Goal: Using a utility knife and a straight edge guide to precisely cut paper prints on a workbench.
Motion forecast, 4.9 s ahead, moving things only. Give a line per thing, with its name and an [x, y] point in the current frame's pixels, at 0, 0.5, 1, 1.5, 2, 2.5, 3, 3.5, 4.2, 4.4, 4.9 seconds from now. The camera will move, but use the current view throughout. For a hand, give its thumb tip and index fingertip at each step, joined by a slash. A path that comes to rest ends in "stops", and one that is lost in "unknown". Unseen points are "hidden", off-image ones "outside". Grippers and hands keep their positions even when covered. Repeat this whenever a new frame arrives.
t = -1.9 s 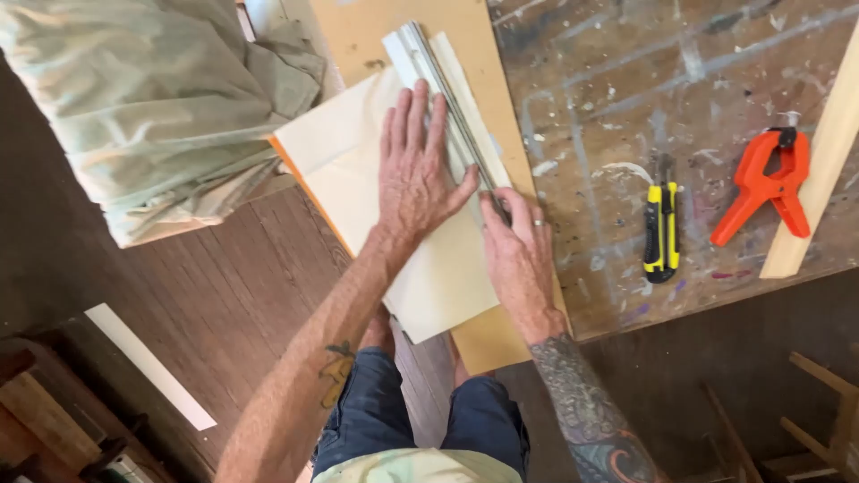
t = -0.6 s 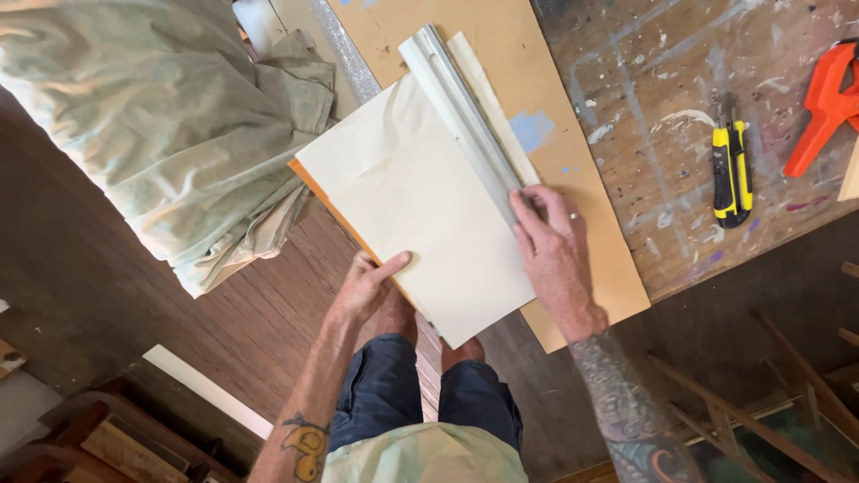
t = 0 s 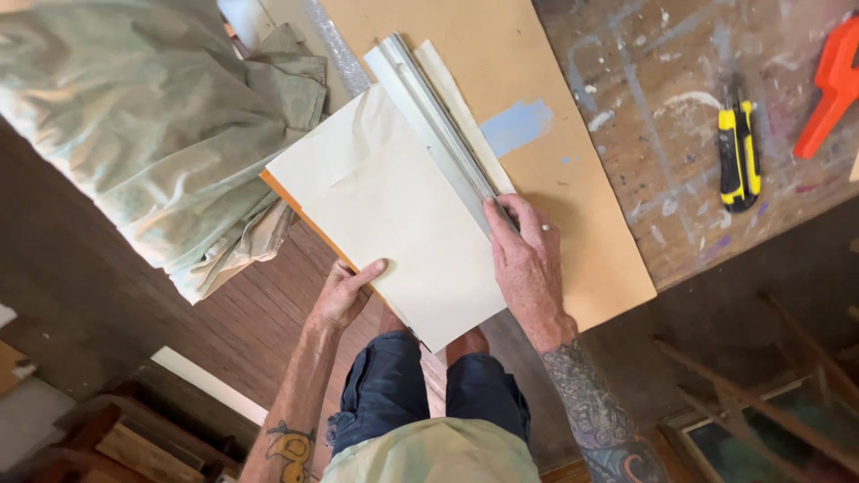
cream paper stack with orange edge: [387, 217] [378, 202] [396, 206] [390, 206] [391, 205] [392, 207] [390, 201] [392, 209] [389, 207] stops
aluminium straight edge: [456, 156] [464, 160] [473, 162] [471, 165] [470, 166] [471, 167] [465, 169] [462, 170] [462, 172] [460, 168] [465, 165]
left hand: [382, 263]/[381, 244] [343, 270]/[342, 254] [350, 262]/[348, 244] [339, 261]/[338, 245] [344, 262]/[344, 246] [348, 263]/[346, 246] [350, 262]/[350, 246] [373, 260]/[373, 241] [365, 259]/[363, 242] [351, 263]/[349, 248] [339, 265]/[338, 247]
right hand: [494, 233]/[483, 201] [507, 228]/[501, 202] [521, 236]/[512, 207] [518, 237]/[511, 207] [515, 236]/[510, 209] [514, 237]/[510, 210] [511, 235]/[502, 210] [495, 242]/[486, 207] [496, 239]/[490, 206] [501, 238]/[494, 208] [507, 238]/[504, 207]

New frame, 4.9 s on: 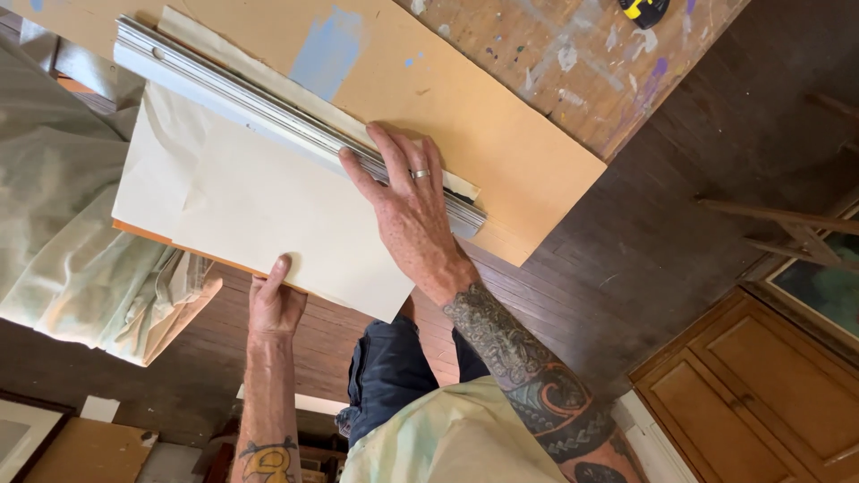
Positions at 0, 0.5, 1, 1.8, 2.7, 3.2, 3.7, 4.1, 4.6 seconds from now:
cream paper stack with orange edge: [268, 195] [271, 204] [329, 243] stops
aluminium straight edge: [298, 125] [309, 137] [318, 137] stops
orange spring clamp: outside outside outside outside [531, 335] [495, 431] [447, 444] [456, 306] [444, 239]
left hand: [286, 271]/[278, 255] [296, 264]/[289, 251] [292, 240]/[239, 219] [360, 176]/[256, 103] [381, 188]/[252, 110] [374, 179]/[236, 100] [384, 175]/[250, 95] stops

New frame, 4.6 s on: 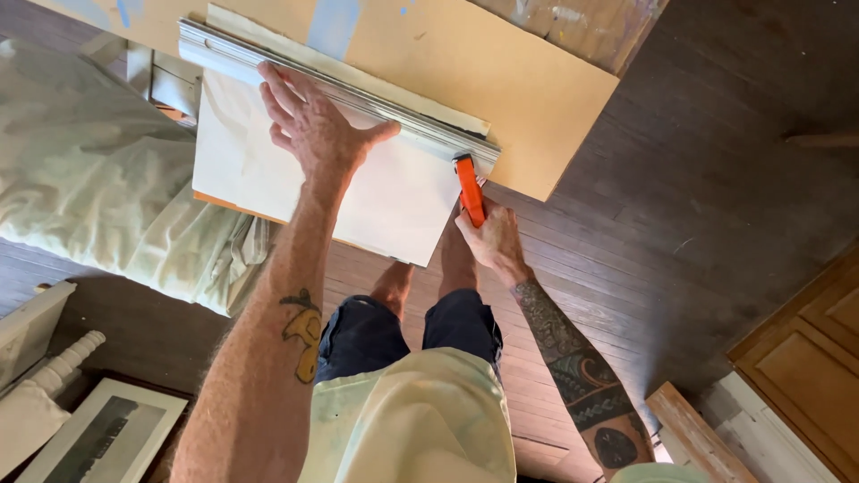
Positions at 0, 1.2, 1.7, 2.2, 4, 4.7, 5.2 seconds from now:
orange spring clamp: [470, 190] [469, 182] [469, 190] [436, 175] stops
orange spring clamp: hidden hidden hidden hidden hidden [182, 123] [210, 112]
left hand: [401, 130]/[278, 73] [400, 131]/[275, 75] [398, 138]/[282, 79] [355, 124]/[284, 76] unknown
right hand: [460, 215]/[466, 220] [465, 208]/[482, 228] [470, 226]/[492, 212] [371, 134]/[324, 105] [359, 170]/[328, 107] [348, 170]/[320, 104] [351, 170]/[318, 102]

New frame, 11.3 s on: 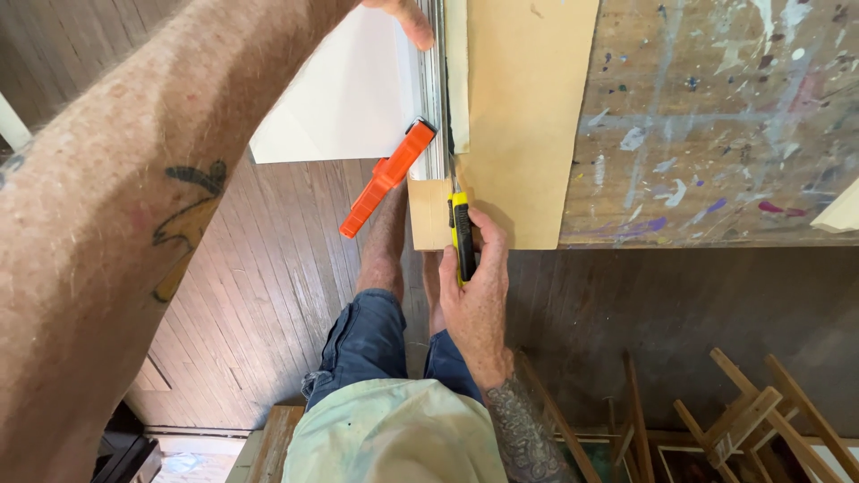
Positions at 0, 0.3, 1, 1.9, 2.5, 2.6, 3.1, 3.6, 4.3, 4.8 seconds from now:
yellow and black utility knife: [462, 235] [495, 183] outside outside outside outside outside outside outside outside
right hand: [453, 247]/[475, 207] [481, 207]/[512, 160] outside outside outside outside outside outside outside outside

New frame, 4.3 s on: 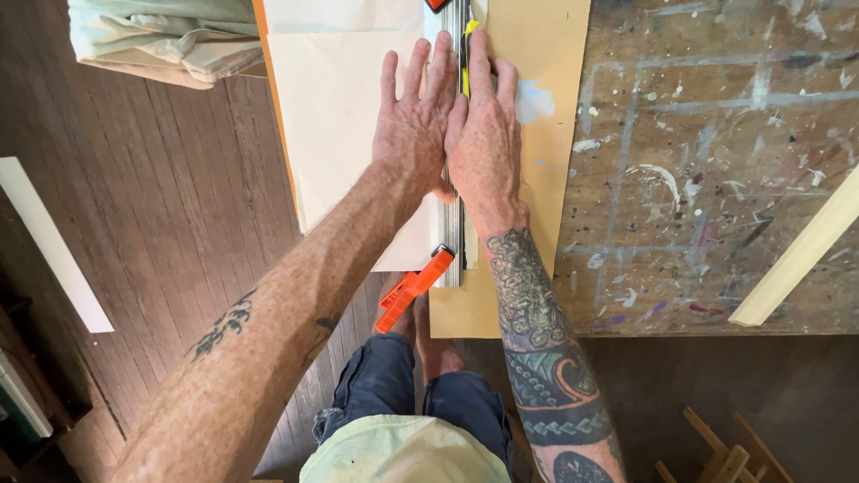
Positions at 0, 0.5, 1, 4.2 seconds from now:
yellow and black utility knife: [467, 60] [467, 85] [468, 110] [470, 296]
left hand: [445, 196]/[458, 64] [440, 190]/[454, 58] [436, 178]/[453, 57] [447, 204]/[421, 124]
right hand: [469, 102]/[479, 29] [468, 123]/[479, 54] [467, 147]/[481, 82] [465, 324]/[478, 280]

